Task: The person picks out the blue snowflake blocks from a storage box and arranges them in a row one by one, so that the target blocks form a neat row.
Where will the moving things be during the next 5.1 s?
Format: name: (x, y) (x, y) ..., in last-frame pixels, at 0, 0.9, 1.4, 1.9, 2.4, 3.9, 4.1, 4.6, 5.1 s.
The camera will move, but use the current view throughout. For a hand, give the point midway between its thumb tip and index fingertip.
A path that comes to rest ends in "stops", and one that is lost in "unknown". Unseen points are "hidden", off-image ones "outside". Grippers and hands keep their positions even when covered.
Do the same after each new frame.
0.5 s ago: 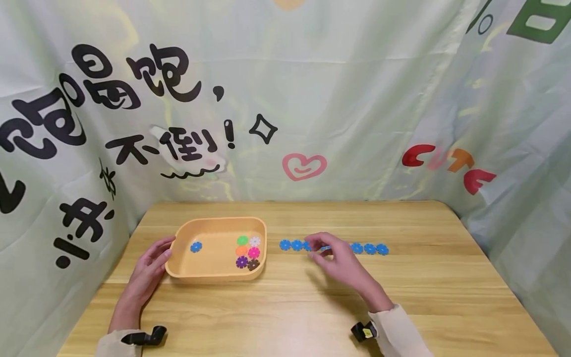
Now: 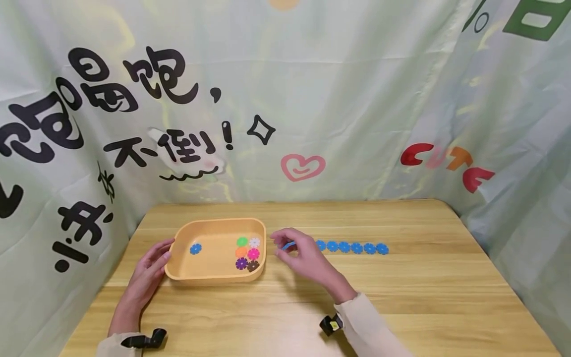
blue snowflake block: (195, 249) (195, 249) (195, 249) (195, 249) (196, 249) (194, 250) (193, 250) (201, 248) (223, 248)
right hand: (277, 247) (225, 239) (209, 240) (199, 243) (200, 250) (197, 249) (196, 248) (201, 249) (223, 251)

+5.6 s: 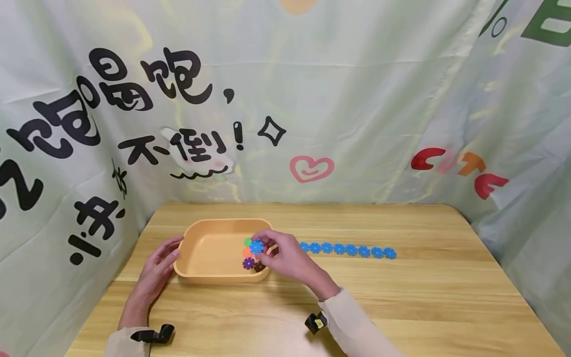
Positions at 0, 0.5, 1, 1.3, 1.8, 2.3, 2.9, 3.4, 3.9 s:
blue snowflake block: (257, 247) (282, 245) (310, 246) (330, 244) (361, 240) (382, 236) (405, 242) (407, 251) (404, 254)
right hand: (258, 251) (284, 248) (313, 248) (332, 246) (364, 243) (386, 238) (410, 242) (411, 253) (409, 257)

